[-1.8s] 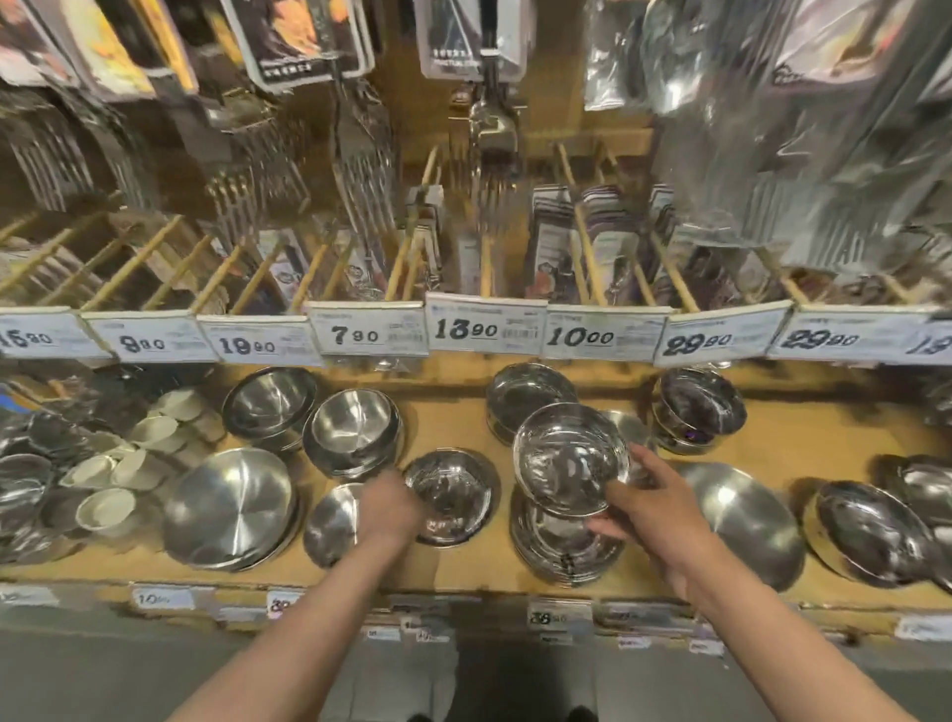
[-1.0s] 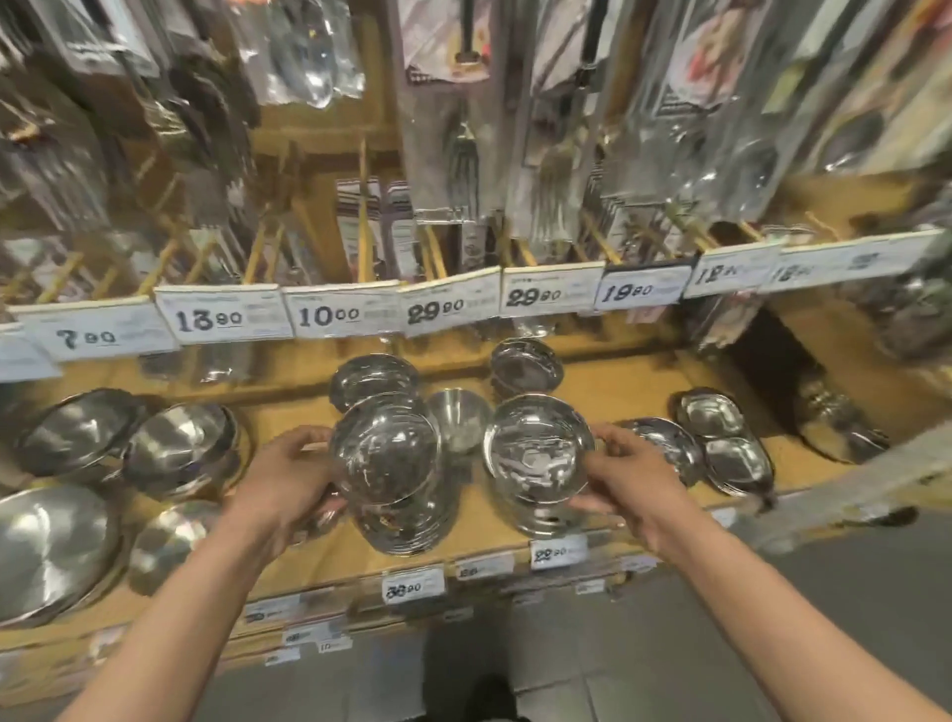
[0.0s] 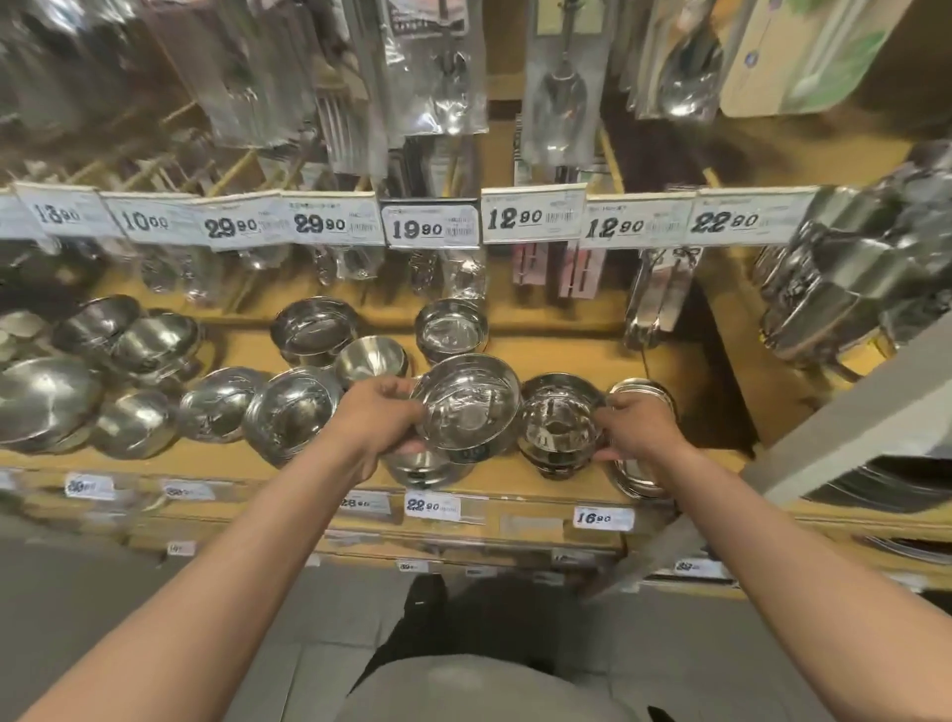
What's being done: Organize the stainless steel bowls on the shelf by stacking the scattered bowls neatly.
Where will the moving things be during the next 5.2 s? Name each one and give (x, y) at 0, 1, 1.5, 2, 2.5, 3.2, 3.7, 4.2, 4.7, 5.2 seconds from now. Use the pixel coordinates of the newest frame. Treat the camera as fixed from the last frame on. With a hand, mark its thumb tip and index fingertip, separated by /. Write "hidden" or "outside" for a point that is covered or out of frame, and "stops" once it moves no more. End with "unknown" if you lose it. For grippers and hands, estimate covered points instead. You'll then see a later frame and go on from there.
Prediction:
small polished steel bowl: (467, 405) (549, 400) (558, 407) stops
left hand: (425, 423)/(427, 404) (505, 408)/(509, 399) (520, 407)/(526, 399) (523, 395)/(524, 383) (526, 394)/(528, 382) (530, 398)/(525, 387) (529, 395)/(527, 387) (402, 411)/(413, 401) (222, 446)/(236, 440) (39, 458)/(43, 454)
right hand: (588, 417)/(589, 407) (610, 398)/(597, 423) (592, 406)/(593, 393) (589, 411)/(600, 392) (588, 417)/(604, 398) (588, 412)/(605, 393) (596, 409)/(607, 396) (568, 386)/(570, 366) (385, 425)/(391, 423) (212, 433)/(222, 435)

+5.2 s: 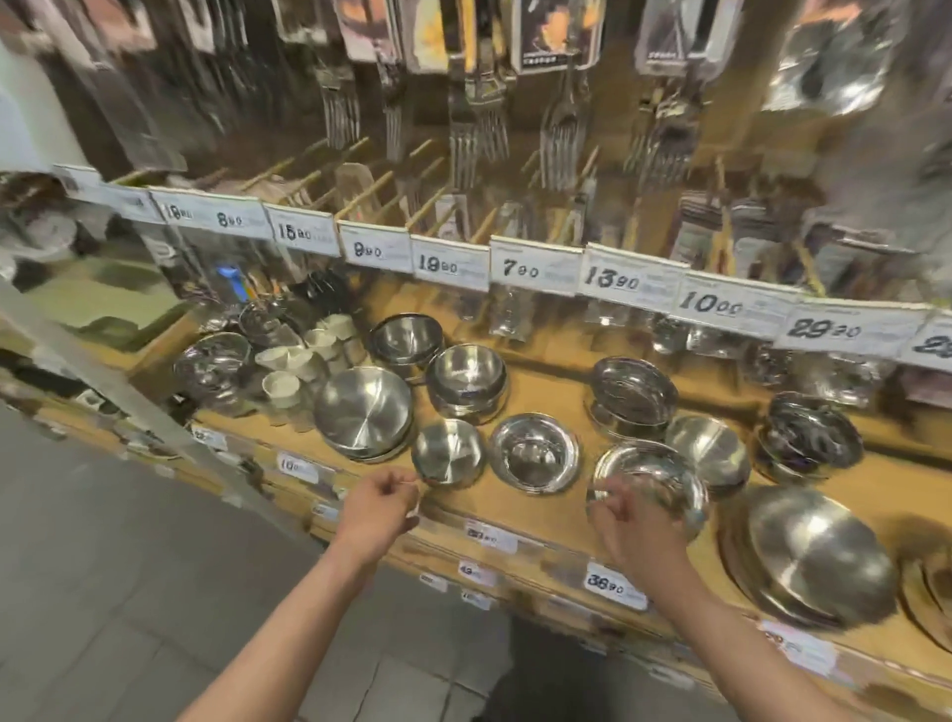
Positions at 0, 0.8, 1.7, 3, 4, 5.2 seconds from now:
wide-rimmed polished steel bowl: (534, 453) (534, 445) (646, 479) stops
medium polished steel bowl: (631, 395) (631, 395) (631, 395) (631, 395) (583, 390) (485, 428)
small brushed steel bowl: (448, 453) (447, 450) (515, 467) (506, 468) stops
left hand: (409, 484)/(419, 482) (431, 458)/(428, 464) (495, 478)/(491, 472) (536, 390)/(525, 389) (545, 401)/(550, 399) (445, 410)/(451, 411)
right hand: (599, 508)/(597, 509) (534, 472)/(578, 464) (659, 517)/(671, 515) (719, 437)/(729, 437) (730, 431)/(718, 430) (503, 441)/(523, 437)

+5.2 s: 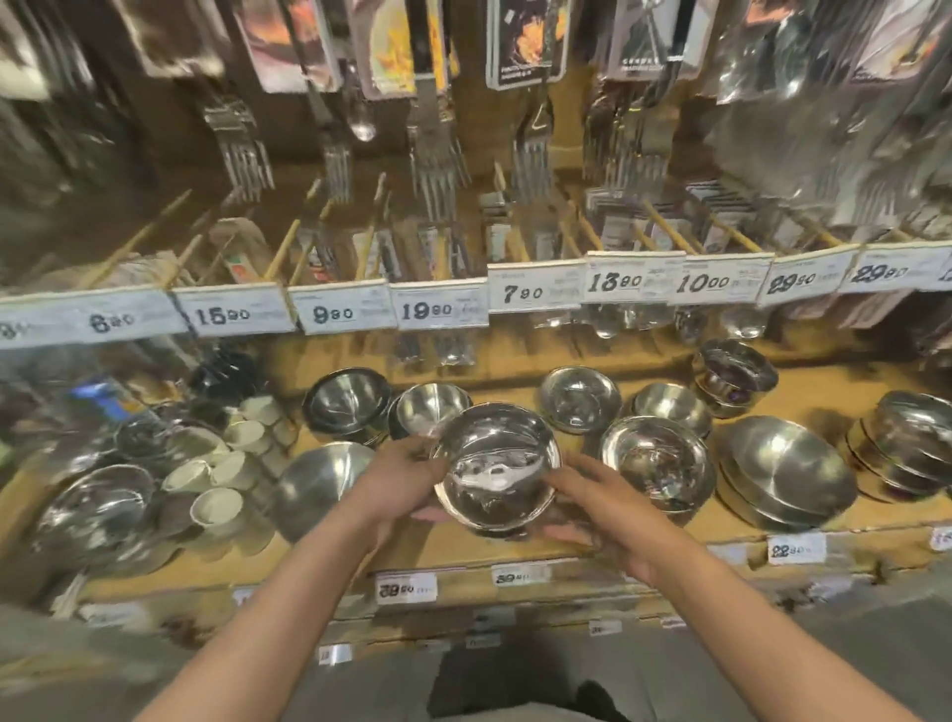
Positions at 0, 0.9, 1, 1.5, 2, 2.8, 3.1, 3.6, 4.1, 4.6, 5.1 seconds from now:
medium polished steel bowl: (495, 466) (178, 555) (182, 558) (249, 483) (331, 493) stops
large brushed steel bowl: (320, 485) (340, 493) (339, 495) (402, 413) (467, 423) (557, 431) (678, 425) (844, 429) (818, 443) stops
left hand: (456, 464)/(459, 462) (126, 612)/(133, 608) (136, 606)/(139, 603) (205, 529)/(206, 521) (292, 519)/(289, 514) (408, 444)/(417, 437) (522, 442)/(533, 446) (789, 430)/(771, 450) (748, 449)/(744, 449) (750, 443)/(749, 444) (754, 413)/(719, 398)
right hand: (535, 474)/(539, 461) (369, 520)/(384, 489) (377, 511)/(385, 488) (447, 429)/(443, 403) (507, 443)/(509, 411) (600, 464)/(601, 426) (724, 469)/(714, 437) (878, 464)/(860, 437) (852, 468)/(843, 453) (856, 471)/(856, 460) (858, 415)/(853, 405)

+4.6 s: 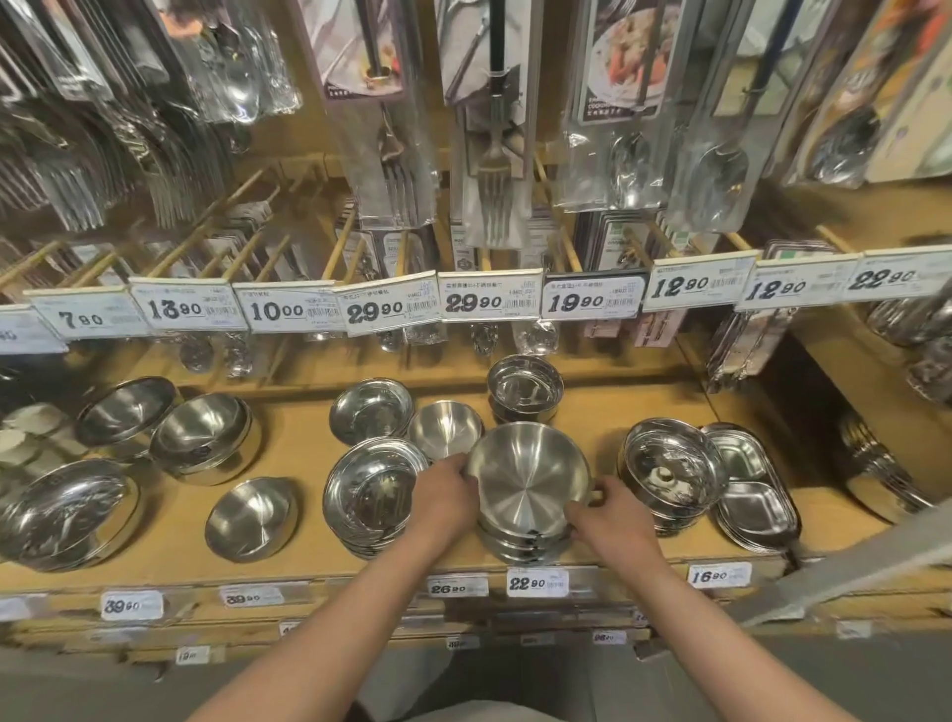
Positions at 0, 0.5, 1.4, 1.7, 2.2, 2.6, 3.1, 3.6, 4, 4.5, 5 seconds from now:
small polished steel bowl: (524, 386) (524, 386) (545, 392) (587, 394) (675, 389) (695, 411) (677, 445) stops
left hand: (463, 472)/(478, 471) (460, 440)/(447, 422) (385, 402)/(400, 392) (419, 400)/(429, 407) (469, 412)/(486, 410) (524, 417)/(539, 425) (644, 446)/(634, 457) (631, 439)/(627, 447) (625, 433)/(625, 445) (621, 429)/(622, 446) (632, 430)/(639, 452)
right hand: (566, 506)/(577, 493) (571, 446)/(589, 434) (569, 387)/(567, 392) (615, 377)/(623, 390) (711, 384)/(723, 399) (738, 426)/(742, 435) (725, 460)/(724, 460) (723, 464)/(725, 461) (717, 460)/(723, 469) (713, 465)/(731, 465) (718, 442)/(703, 450)

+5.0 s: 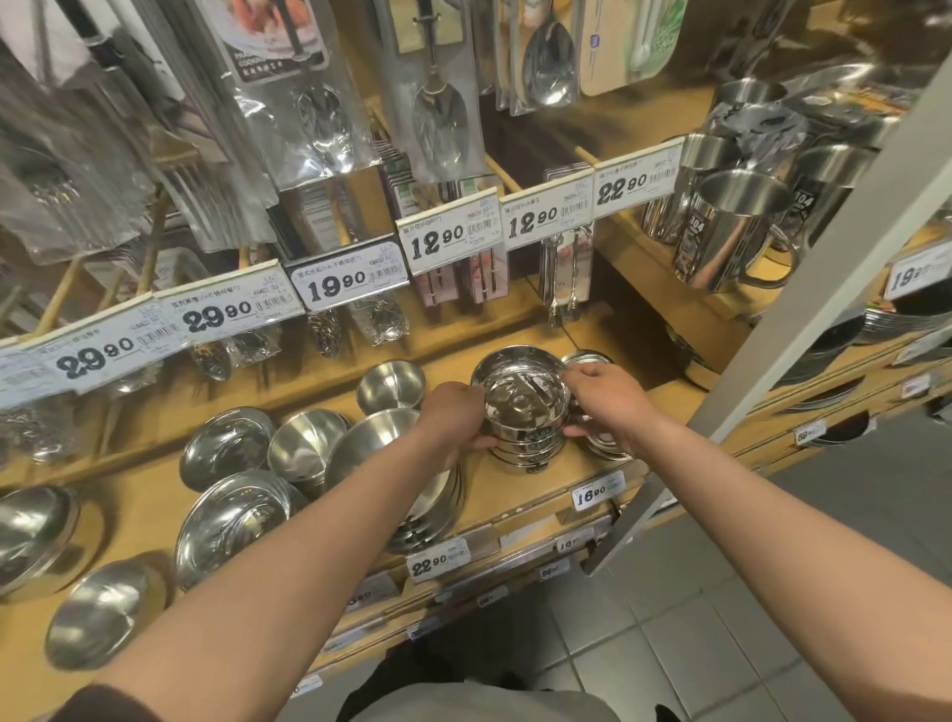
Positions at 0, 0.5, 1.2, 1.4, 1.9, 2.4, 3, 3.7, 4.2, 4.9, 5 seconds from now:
small brushed steel bowl: (308, 444) (308, 444) (308, 444) (308, 444) (308, 444) (303, 441) (298, 430) (17, 563) (33, 609) (43, 623) (54, 619)
small brushed steel bowl: (390, 387) (390, 387) (390, 387) (390, 387) (390, 387) (390, 396) (366, 380) (197, 470) (83, 562) (84, 579) (79, 574)
left hand: (479, 387)/(492, 405) (480, 386)/(489, 398) (382, 369)/(396, 383) (278, 397)/(296, 404) (191, 442)/(201, 448) (276, 433)/(269, 432) (275, 430)/(266, 420) outside (41, 624)/(16, 639) (42, 627)/(20, 641) (42, 630)/(46, 633)
right hand: (558, 374)/(549, 384) (563, 365)/(556, 382) (513, 322)/(501, 317) (399, 353)/(393, 362) (400, 376)/(415, 371) (411, 380)/(407, 381) (384, 365)/(390, 370) (241, 468)/(226, 466) (124, 560)/(119, 546) (96, 592)/(117, 567) (93, 587)/(117, 562)

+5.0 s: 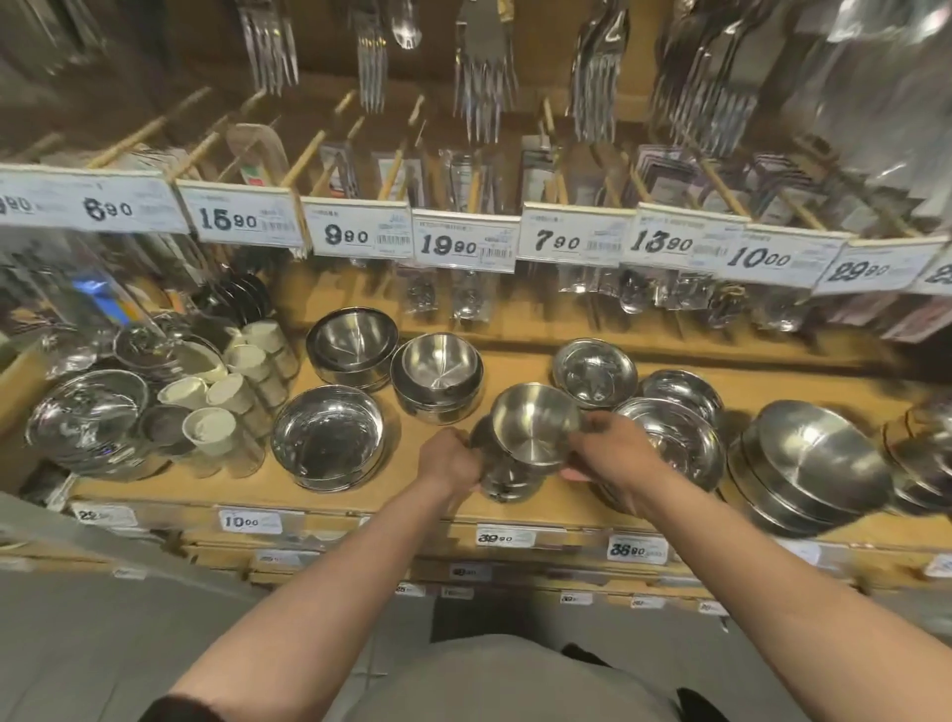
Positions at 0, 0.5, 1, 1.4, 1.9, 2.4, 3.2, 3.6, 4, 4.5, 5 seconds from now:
small brushed steel bowl: (535, 424) (514, 434) stops
small brushed steel bowl: (439, 363) (439, 363) (439, 363) (439, 363) (439, 363) (439, 363) (439, 363) (437, 367) (467, 350) (525, 363) (525, 376)
left hand: (479, 454)/(477, 457) (465, 404)/(477, 444) (481, 436)/(474, 440) (484, 431)/(475, 441) (488, 431)/(473, 439) (488, 432)/(473, 434) (324, 383)/(331, 377) (277, 390)/(283, 389) (315, 330)/(332, 335) (357, 331)/(335, 327) (324, 334)/(300, 337)
right hand: (559, 441)/(563, 428) (547, 437)/(545, 427) (548, 425)/(541, 420) (534, 438)/(534, 443) (531, 433)/(531, 437) (531, 434)/(529, 434) (456, 339)/(472, 336) (452, 346)/(459, 332) (495, 341)/(490, 336) (551, 374)/(555, 372) (555, 393)/(548, 388)

